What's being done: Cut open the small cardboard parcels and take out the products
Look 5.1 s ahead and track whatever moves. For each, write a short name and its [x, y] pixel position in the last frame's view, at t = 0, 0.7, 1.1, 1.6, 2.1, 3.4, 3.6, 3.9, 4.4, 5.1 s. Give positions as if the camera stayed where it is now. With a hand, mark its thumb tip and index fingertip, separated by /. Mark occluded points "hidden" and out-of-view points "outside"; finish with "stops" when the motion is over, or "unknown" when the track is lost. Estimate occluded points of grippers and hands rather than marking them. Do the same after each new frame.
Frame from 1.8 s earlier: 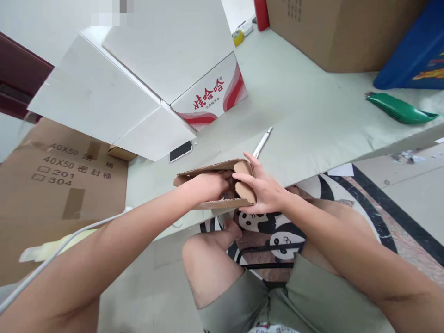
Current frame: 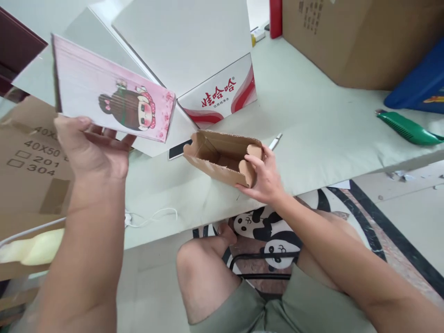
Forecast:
small plain cardboard box: [223, 159] [250, 122] [250, 122] [250, 122] [250, 122] [250, 122] [250, 122] [250, 122] [268, 115] [271, 84]
pink cartoon product box: hidden [209, 167] [213, 173] [169, 112] [160, 139] [262, 78] [254, 77] [242, 82] [242, 82] hidden
right hand: [235, 185]/[242, 155] [212, 196]/[214, 164] [219, 187]/[225, 162] [169, 137]/[181, 115] [165, 169]/[181, 122] [264, 77]/[271, 78] [263, 81]/[263, 84] [257, 129]/[257, 111] [273, 138]/[275, 116] [276, 96]/[279, 68]

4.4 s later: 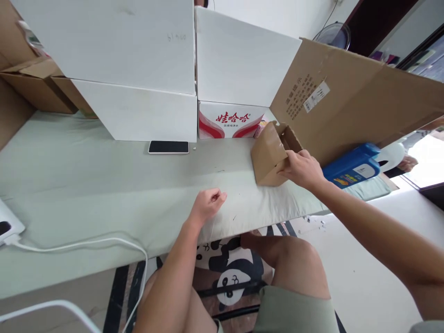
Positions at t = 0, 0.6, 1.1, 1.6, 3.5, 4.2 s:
small plain cardboard box: [274, 154] [274, 134] [271, 125] [273, 118] stops
taped cardboard box with green print: hidden hidden hidden [55, 94] [43, 116] [15, 182]
left hand: [225, 194]/[213, 204] [228, 190]/[219, 199] [230, 187]/[221, 195] [220, 190]/[211, 199] [80, 192]/[113, 205] [53, 227]/[74, 229]
right hand: [278, 172]/[281, 157] [279, 144]/[285, 129] [268, 131]/[286, 117] [251, 142]/[250, 130] [52, 111]/[68, 112] [165, 178]/[131, 160]

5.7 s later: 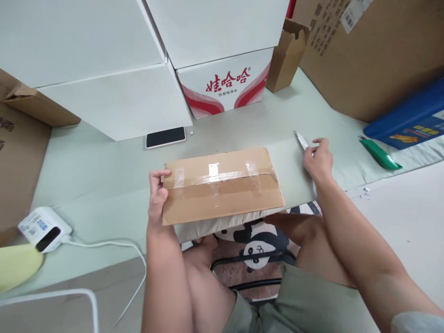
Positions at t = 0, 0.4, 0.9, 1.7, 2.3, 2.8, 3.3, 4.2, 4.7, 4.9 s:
white utility knife: [305, 146] [346, 133] [289, 214] [252, 222] [258, 215] [269, 218] [307, 201] [316, 160] [313, 162] [310, 162]
taped cardboard box with green print: [222, 185] [234, 186] [251, 192] [250, 191] [251, 191] [250, 192] [253, 190] [255, 192] [255, 193] [255, 196]
white and pale blue product box: hidden hidden hidden hidden hidden hidden hidden [250, 184] [250, 193] [251, 193]
left hand: [164, 189]/[163, 176] [187, 192]/[178, 176] [206, 206]/[200, 174] [207, 207]/[203, 175] [207, 206]/[202, 174] [206, 209]/[202, 175] [204, 204]/[200, 173] [197, 196]/[189, 183] [213, 207]/[211, 190] [210, 205]/[207, 192]
right hand: [304, 150]/[308, 143] [349, 149]/[346, 130] [275, 214]/[271, 198] [237, 220]/[232, 218] [242, 213]/[239, 214] [250, 214]/[250, 214] [319, 200]/[315, 205] [301, 169]/[299, 158] [299, 177]/[295, 164] [295, 175]/[287, 162]

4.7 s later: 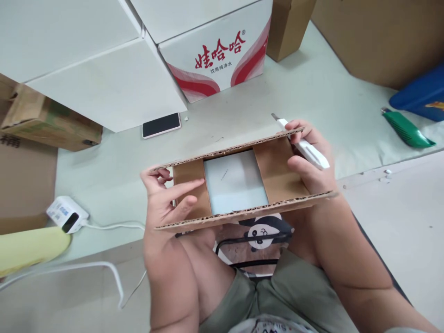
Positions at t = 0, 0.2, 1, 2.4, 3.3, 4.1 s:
white utility knife: [303, 144] [300, 145] [297, 152] [293, 151] [353, 146] [302, 150]
taped cardboard box with green print: [239, 182] [237, 186] [229, 185] [241, 166] [236, 173] [237, 183]
white and pale blue product box: [234, 182] [233, 182] [223, 189] [230, 164] [226, 176] [225, 184]
left hand: [194, 198]/[198, 179] [185, 197]/[186, 182] [142, 201]/[152, 208] [226, 185]/[204, 159] [215, 215]/[207, 141] [207, 226]/[206, 149]
right hand: [286, 163]/[288, 148] [282, 162]/[280, 146] [272, 163]/[267, 136] [271, 163]/[269, 135] [335, 145]/[322, 140] [308, 139]/[296, 131]

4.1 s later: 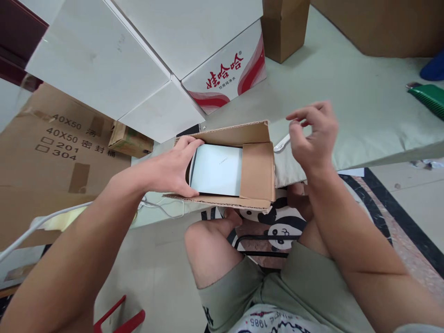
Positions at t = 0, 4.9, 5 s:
taped cardboard box with green print: [225, 169] [216, 122] [216, 122]
white and pale blue product box: [216, 170] [275, 46] [275, 45]
left hand: [200, 195]/[205, 146] [187, 150]/[193, 154] [186, 150]/[194, 154]
right hand: [287, 130]/[277, 125] [306, 22]/[303, 29] [308, 19]/[306, 28]

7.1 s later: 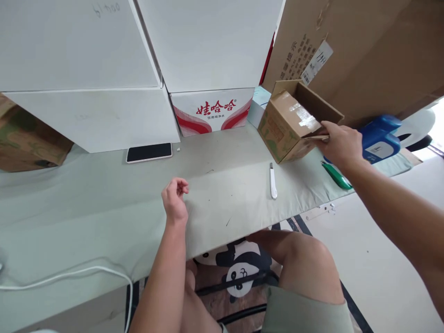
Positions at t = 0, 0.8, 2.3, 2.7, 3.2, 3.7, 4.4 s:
white utility knife: [273, 181] [273, 181] hidden hidden hidden [277, 180] [287, 250]
taped cardboard box with green print: [297, 122] [269, 102] hidden [271, 106] stops
taped cardboard box with green print and red stamp: [31, 137] [31, 137] [6, 156] [95, 182] [210, 198] [206, 194] [230, 209]
left hand: [175, 180]/[185, 186] [177, 177]/[188, 184] [26, 238]/[64, 233] outside [143, 219]/[140, 185] [165, 205]/[159, 186] [189, 222]/[179, 203]
right hand: [311, 140]/[317, 127] [271, 103]/[279, 82] outside [101, 170]/[112, 170] [256, 182]/[258, 174] [272, 180]/[274, 169] [254, 244]/[253, 239]

